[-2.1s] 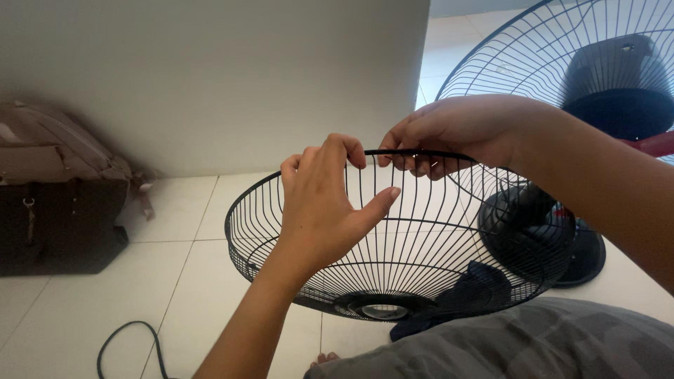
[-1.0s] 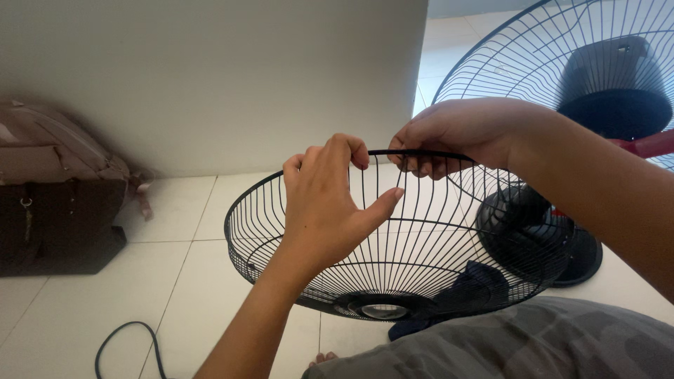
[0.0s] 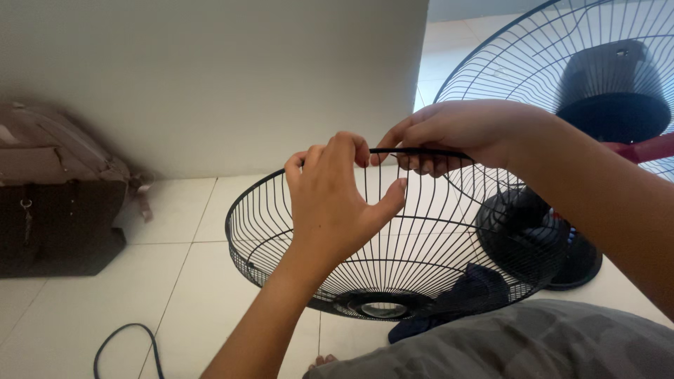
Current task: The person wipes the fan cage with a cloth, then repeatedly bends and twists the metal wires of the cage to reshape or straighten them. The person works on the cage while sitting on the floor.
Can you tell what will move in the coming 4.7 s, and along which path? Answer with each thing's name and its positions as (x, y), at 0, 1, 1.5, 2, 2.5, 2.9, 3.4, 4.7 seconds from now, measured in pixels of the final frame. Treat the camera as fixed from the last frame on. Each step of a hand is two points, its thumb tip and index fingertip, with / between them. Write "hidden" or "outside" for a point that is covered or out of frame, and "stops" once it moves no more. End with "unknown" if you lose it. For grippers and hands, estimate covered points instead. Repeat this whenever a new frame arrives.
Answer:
black wire front fan cage: (398, 238) (392, 239) (389, 243) (382, 233) (390, 237) (391, 239) (390, 239) (380, 245)
short thin black wire piece: (391, 156) (383, 181) (363, 160) (349, 141) (359, 143) (358, 148) (359, 150) (345, 157)
left hand: (400, 187)/(367, 157) (383, 197)/(362, 184) (372, 176)/(346, 168) (365, 163)/(330, 153) (369, 159)/(342, 158) (361, 167)/(343, 159) (374, 183)/(343, 159) (329, 145)/(329, 161)
right hand: (395, 140)/(386, 159) (388, 171)/(387, 184) (372, 150)/(376, 164) (355, 123)/(355, 139) (368, 125)/(369, 143) (367, 129)/(368, 147) (370, 128)/(371, 147) (420, 149)/(407, 144)

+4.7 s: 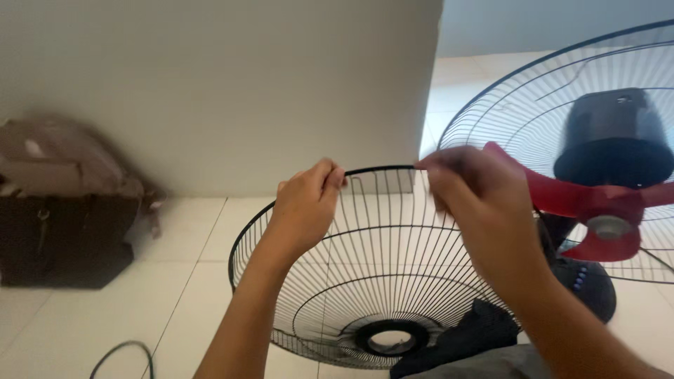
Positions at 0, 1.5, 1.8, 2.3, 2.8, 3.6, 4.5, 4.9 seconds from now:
short thin black wire piece: (357, 180) (384, 182) (401, 180) (414, 182) (411, 187) (412, 181) (415, 175) (413, 175)
left hand: (342, 169)/(341, 183) (367, 172)/(362, 180) (377, 172)/(370, 181) (385, 178)/(377, 187) (388, 182)/(380, 188) (387, 182)/(379, 186) (380, 179)/(373, 185) (380, 179)/(372, 186)
right hand: (431, 177)/(419, 171) (387, 200)/(419, 160) (403, 194)/(429, 170) (416, 193)/(436, 166) (411, 200)/(440, 171) (412, 185)/(439, 178) (410, 181)/(416, 158) (410, 183)/(423, 157)

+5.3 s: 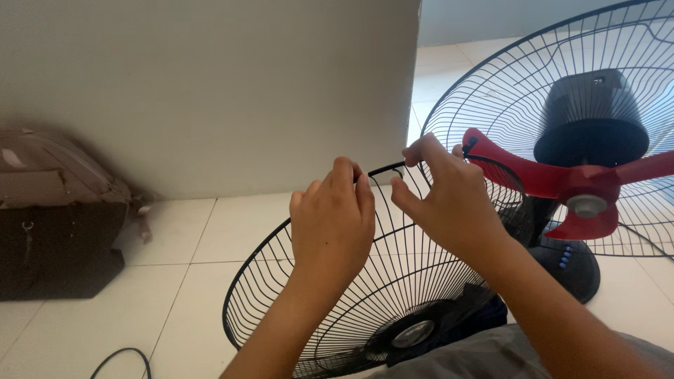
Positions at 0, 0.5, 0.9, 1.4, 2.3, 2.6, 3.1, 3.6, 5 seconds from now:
left hand: (365, 179)/(357, 185) (365, 178)/(357, 184) (365, 178)/(357, 182) (368, 177)/(360, 183) (366, 174)/(356, 182) (366, 174)/(357, 180) (366, 174)/(357, 180) (367, 174)/(360, 180) (339, 161)/(338, 180)
right hand: (393, 180)/(410, 160) (396, 180)/(405, 168) (395, 181)/(410, 160) (396, 183)/(422, 196) (395, 183)/(418, 198) (397, 181)/(417, 198) (393, 179)/(411, 195) (391, 185)/(400, 193) (384, 256)/(383, 246)

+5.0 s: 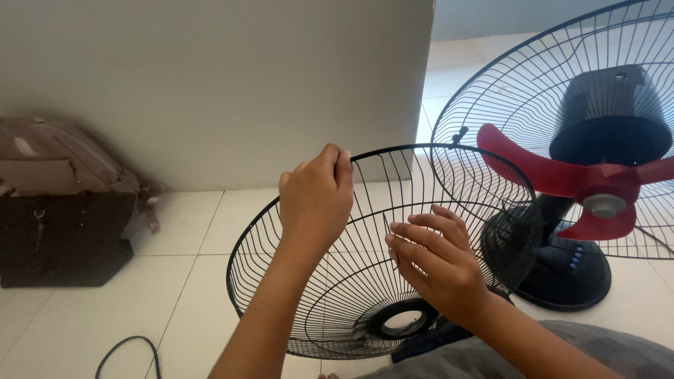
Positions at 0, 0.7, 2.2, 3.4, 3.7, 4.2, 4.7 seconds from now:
black wire front fan cage: (384, 251) (384, 256) (378, 258) (381, 261) (386, 264) (386, 263) (393, 261)
short thin black wire piece: hidden hidden (488, 150) (422, 140) (405, 137) (409, 130) (414, 133)
left hand: (348, 154)/(346, 174) (353, 161)/(349, 181) (368, 176)/(343, 187) (379, 179)/(357, 190) (386, 186)/(365, 193) (382, 183)/(361, 196) (386, 177)/(371, 175)
right hand: (391, 252)/(391, 241) (449, 156)/(443, 151) (484, 150)/(480, 137) (467, 146)/(463, 127) (400, 145)/(396, 135) (402, 142)/(399, 136) (411, 141)/(406, 130)

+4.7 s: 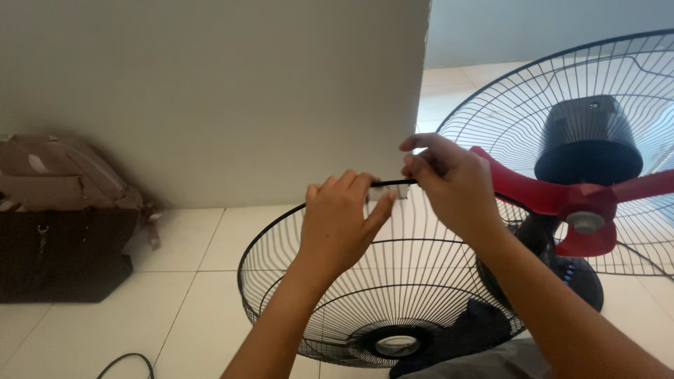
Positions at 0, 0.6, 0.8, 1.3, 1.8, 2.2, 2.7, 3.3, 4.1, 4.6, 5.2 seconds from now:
short thin black wire piece: (413, 152) (418, 154) (425, 149) (415, 162) (401, 160) (394, 156) (389, 157) (381, 153) stops
left hand: (387, 193)/(373, 190) (339, 177)/(348, 168) (365, 157)/(375, 158) (410, 173)/(403, 167) (389, 163)/(382, 164) (381, 159)/(370, 163) (376, 156)/(364, 159) (378, 156)/(360, 162) (380, 155)/(363, 167) stops
right hand: (411, 159)/(406, 150) (416, 160)/(410, 151) (418, 160)/(420, 139) (425, 155)/(440, 147) (410, 166)/(417, 162) (409, 157)/(411, 154) (398, 165)/(403, 162) (389, 154)/(399, 155) (388, 156)/(398, 154) (383, 155)/(398, 159) (385, 156)/(397, 162)

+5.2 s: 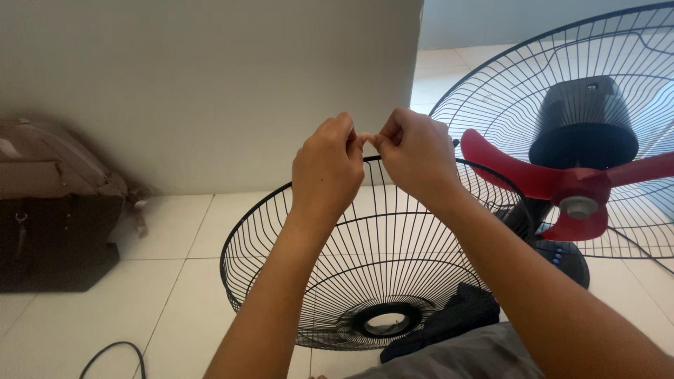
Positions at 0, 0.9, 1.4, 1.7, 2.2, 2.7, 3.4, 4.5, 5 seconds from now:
short thin black wire piece: (369, 136) (372, 122) (374, 132) (378, 139) (364, 123) (360, 123) (357, 132) (373, 135) (371, 146)
left hand: (362, 135)/(348, 149) (352, 114)/(366, 133) (368, 131)/(377, 148) (382, 151)/(380, 154) (374, 143)/(369, 145) (366, 127)/(363, 132) (356, 124)/(352, 128) (358, 124)/(364, 140) (366, 127)/(369, 142)
right hand: (373, 136)/(385, 142) (388, 125)/(392, 124) (384, 134)/(384, 129) (383, 138)/(382, 133) (384, 138)/(383, 122) (375, 147)/(383, 146) (375, 149)/(381, 148) (383, 142)/(391, 133) (373, 154)/(376, 141)

